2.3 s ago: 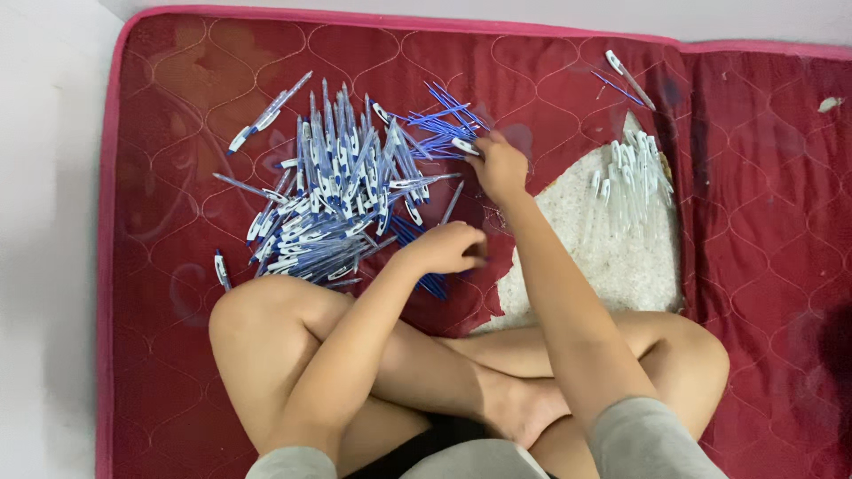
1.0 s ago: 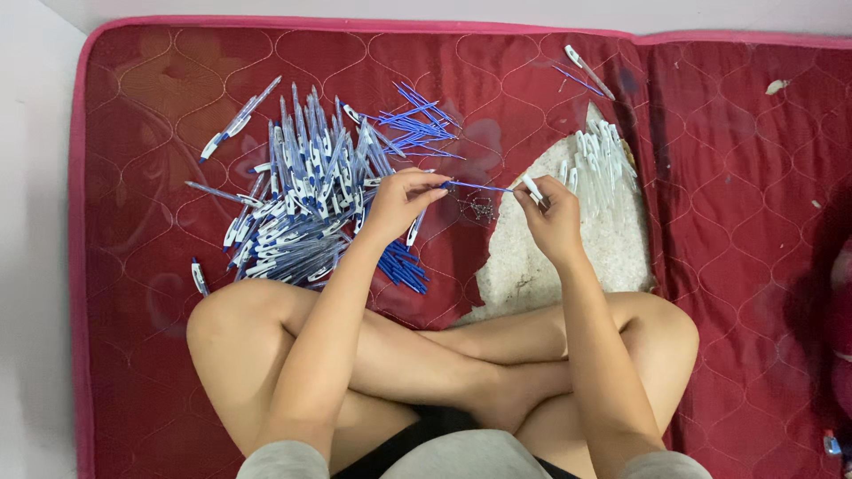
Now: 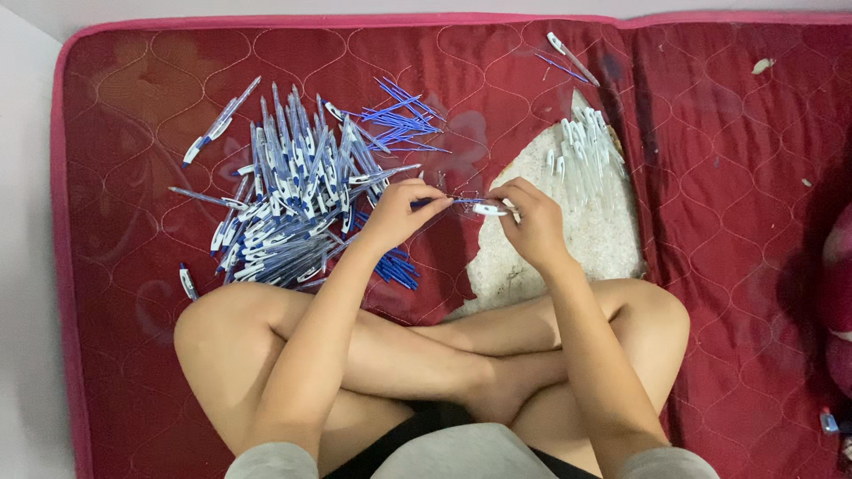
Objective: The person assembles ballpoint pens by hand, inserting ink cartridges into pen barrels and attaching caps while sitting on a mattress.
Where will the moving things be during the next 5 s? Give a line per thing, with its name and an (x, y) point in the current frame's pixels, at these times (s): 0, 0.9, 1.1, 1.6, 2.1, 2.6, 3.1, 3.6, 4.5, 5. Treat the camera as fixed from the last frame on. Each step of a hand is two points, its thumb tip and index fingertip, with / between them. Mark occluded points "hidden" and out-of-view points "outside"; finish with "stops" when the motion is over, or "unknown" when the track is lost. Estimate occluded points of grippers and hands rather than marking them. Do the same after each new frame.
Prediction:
clear pen barrel with white clip: (498, 212) (480, 210) (463, 214) (483, 206) (474, 208) (439, 177) (287, 145) (313, 74) stops
clear pen barrel with white clip: hidden hidden hidden hidden hidden hidden (555, 173) (519, 176) (479, 197) (471, 214)
blue ink refill: (474, 201) (456, 207) hidden hidden hidden hidden hidden hidden hidden hidden
dark blue pen plunger cap: (423, 202) (433, 207) (437, 203) (449, 194) hidden hidden hidden hidden hidden hidden
left hand: (450, 203)/(450, 202) (453, 208)/(458, 202) (452, 196)/(457, 187) (441, 188)/(444, 200) (448, 196)/(444, 214) (405, 166)/(409, 168) (253, 165)/(242, 172) (379, 162)/(375, 162) (463, 219)/(464, 210) (455, 195)/(457, 189)
right hand: (494, 203)/(487, 199) (481, 215)/(476, 200) (462, 219)/(459, 197) (485, 212)/(483, 199) (482, 211)/(479, 209) (469, 212)/(480, 169) (550, 192)/(565, 187) (511, 195)/(516, 192) (466, 211)/(469, 222) (471, 214)/(464, 216)

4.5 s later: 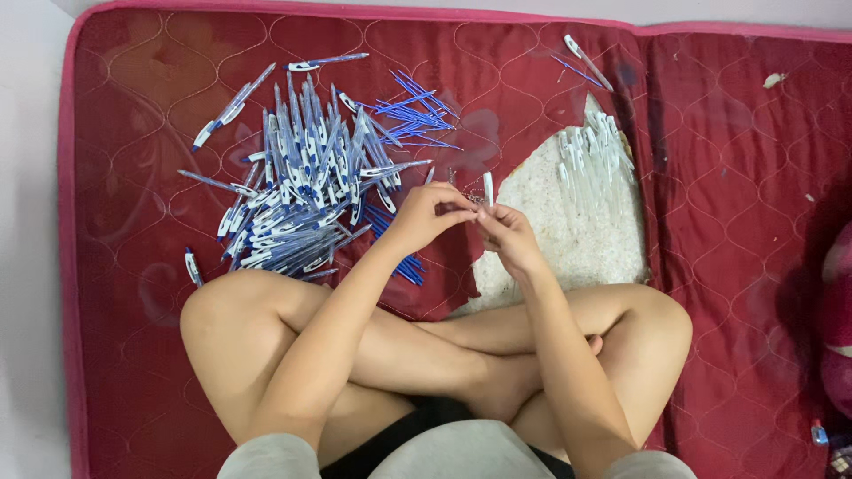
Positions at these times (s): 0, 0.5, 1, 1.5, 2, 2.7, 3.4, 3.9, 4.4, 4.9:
clear pen barrel with white clip: (490, 196) (480, 212) (475, 156) (508, 157) (544, 232) (540, 231) (519, 229) (533, 230) (496, 232) (470, 223)
blue ink refill: hidden hidden hidden (475, 137) (499, 217) (490, 223) (483, 219) (493, 215) (469, 224) hidden
dark blue pen plunger cap: hidden hidden hidden hidden (445, 227) (456, 217) (448, 214) (442, 207) (442, 210) (452, 206)
left hand: (474, 217)/(476, 208) (467, 193)/(470, 186) (433, 260)/(432, 253) (426, 263)/(431, 241) (449, 233)/(451, 227) (457, 223)/(465, 217) (464, 216)/(473, 215) (466, 214)/(464, 211) (466, 203)/(470, 190) (471, 195)/(480, 185)
right hand: (477, 209)/(479, 220) (480, 212)/(473, 214) (460, 161)/(469, 153) (495, 163)/(507, 165) (529, 230)/(527, 229) (527, 227)/(525, 235) (515, 228)/(509, 221) (513, 231)/(517, 213) (495, 233)/(486, 217) (473, 233)/(472, 213)

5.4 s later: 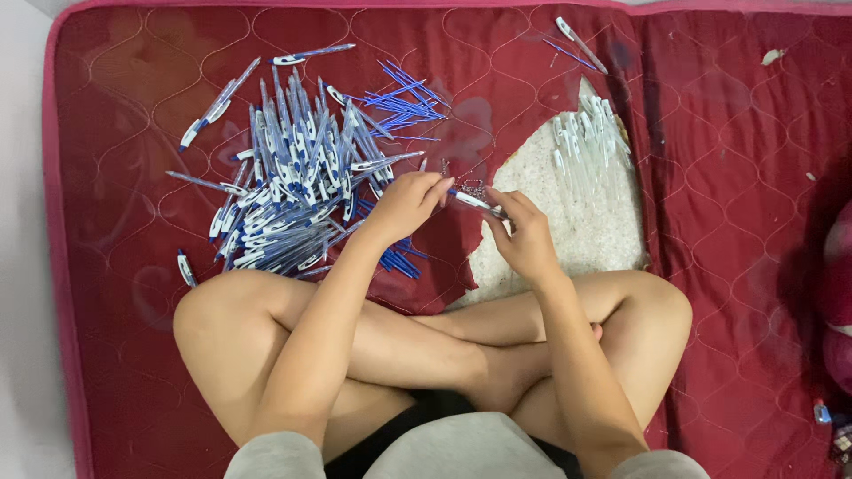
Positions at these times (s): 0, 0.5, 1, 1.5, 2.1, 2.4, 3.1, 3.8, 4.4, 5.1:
clear pen barrel with white clip: (478, 204) (479, 202) (236, 134) (260, 74) stops
clear pen barrel with white clip: hidden hidden (562, 155) (522, 187) (504, 196) (488, 197) (475, 201) (449, 163) (454, 145) (538, 224)
blue ink refill: hidden hidden hidden hidden hidden hidden hidden hidden (420, 140) (489, 204)
left hand: (450, 181)/(440, 207) (453, 180)/(448, 194) (226, 129)/(227, 148) (306, 124)/(287, 115) (455, 197)/(458, 180) (458, 187)/(462, 183) (452, 188)/(460, 186) (433, 172)/(429, 169) (437, 260)/(436, 249) (455, 203)/(461, 194)
right hand: (483, 214)/(484, 192) (482, 212)/(489, 175) (547, 183)/(561, 164) (518, 193)/(524, 187) (478, 210)/(482, 204) (476, 196)/(474, 214) (465, 205)/(459, 202) (429, 181)/(421, 166) (447, 155)/(456, 148) (519, 220)/(512, 216)

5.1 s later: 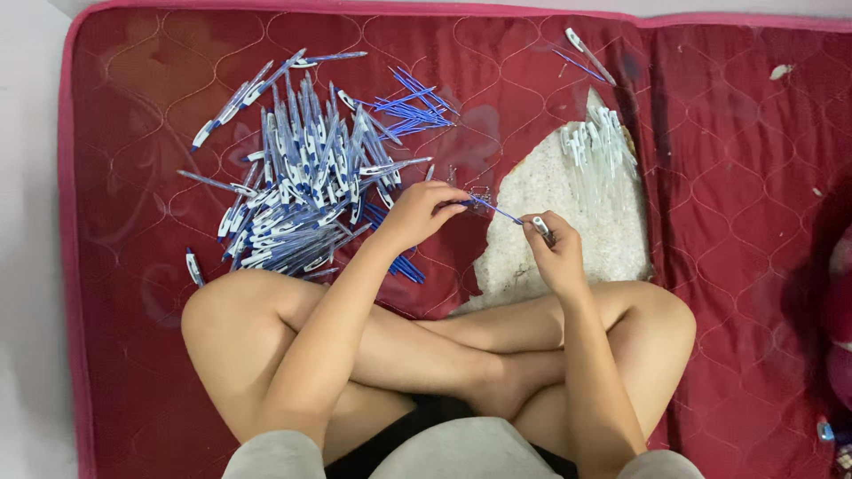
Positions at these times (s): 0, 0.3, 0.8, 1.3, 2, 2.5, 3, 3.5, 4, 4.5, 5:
clear pen barrel with white clip: (545, 230) (548, 231) (547, 232) (515, 229) (525, 218) (520, 213) (477, 212) (491, 206) (482, 210) (484, 220) (405, 147)
dark blue pen plunger cap: (462, 201) (464, 200) (463, 202) (446, 203) (447, 191) (445, 189) hidden hidden hidden (456, 207) hidden
left hand: (463, 207)/(470, 199) (463, 203)/(471, 196) (462, 205)/(470, 200) (465, 208)/(462, 206) (465, 201)/(457, 194) (461, 197)/(453, 192) (470, 200)/(480, 184) (462, 194)/(462, 206) (461, 200)/(458, 222) (461, 221)/(461, 207) (288, 115)/(284, 115)
right hand: (526, 226)/(519, 222) (529, 226)/(521, 225) (529, 227)/(523, 225) (511, 230)/(500, 219) (510, 217)/(512, 208) (509, 219)/(512, 204) (472, 218)/(470, 199) (484, 211)/(489, 192) (479, 213)/(477, 204) (476, 228)/(482, 206) (565, 192)/(586, 174)

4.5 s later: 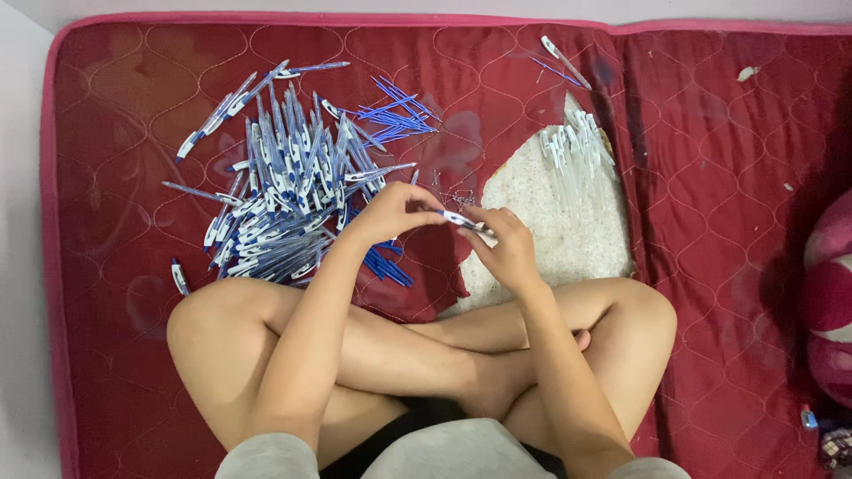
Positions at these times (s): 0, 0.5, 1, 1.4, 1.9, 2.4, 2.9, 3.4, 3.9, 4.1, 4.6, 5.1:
clear pen barrel with white clip: (469, 224) (391, 156) (315, 90) stops
clear pen barrel with white clip: hidden hidden (583, 178) (494, 199) (469, 191) (459, 197) (452, 191) (418, 117) (403, 133) (427, 134) (470, 143) (499, 146)
bunch of blue ink refills: (398, 114) (398, 114) (398, 114) (398, 114) (398, 114) (398, 114) (398, 114) (383, 115) (376, 126) (396, 129) (448, 140) (461, 142)
left hand: (444, 225)/(444, 211) (271, 127)/(267, 127) (321, 135)/(316, 138) (355, 153)/(352, 150) (442, 196)/(451, 188) (437, 178)/(441, 171) (434, 183)/(443, 175) (355, 142)/(365, 138) (372, 141)/(382, 142) (377, 147)/(386, 146) (392, 156)/(399, 158) (426, 224)/(427, 217)
right hand: (460, 231)/(464, 209) (547, 195)/(565, 176) (575, 197)/(578, 184) (485, 208)/(493, 202) (448, 197)/(449, 200) (459, 188)/(448, 206) (447, 187)/(441, 199) (398, 147)/(402, 101) (395, 140)/(394, 128) (420, 137)/(419, 130) (460, 150)/(465, 138) (487, 141)/(481, 132)

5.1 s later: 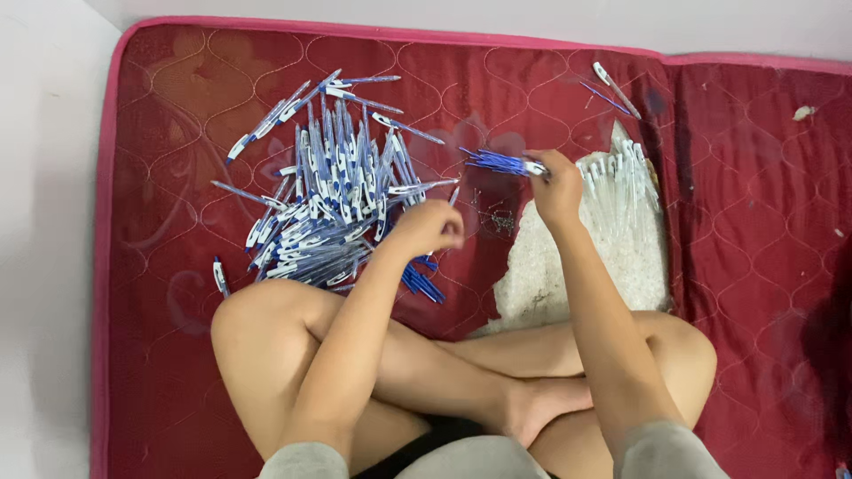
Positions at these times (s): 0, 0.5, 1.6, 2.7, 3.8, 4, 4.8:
clear pen barrel with white clip: (539, 170) (543, 288) (520, 299) (511, 297) (534, 286) (554, 277) (540, 278)
blue ink refill: hidden (521, 273) (491, 286) (491, 287) (504, 292) (499, 272) (501, 271)
dark blue pen plunger cap: hidden hidden (476, 279) (479, 283) (463, 280) (455, 268) (458, 270)
left hand: (460, 242)/(462, 235) (436, 273)/(443, 247) (483, 286)/(482, 279) (481, 286)/(487, 282) (482, 280)/(477, 283) (470, 267)/(469, 269) (483, 268)/(466, 271)
right hand: (527, 165)/(522, 155) (516, 274)/(512, 270) (506, 294)/(499, 288) (508, 298)/(494, 288) (501, 306)/(513, 269) (527, 279)/(534, 259) (520, 282)/(526, 269)

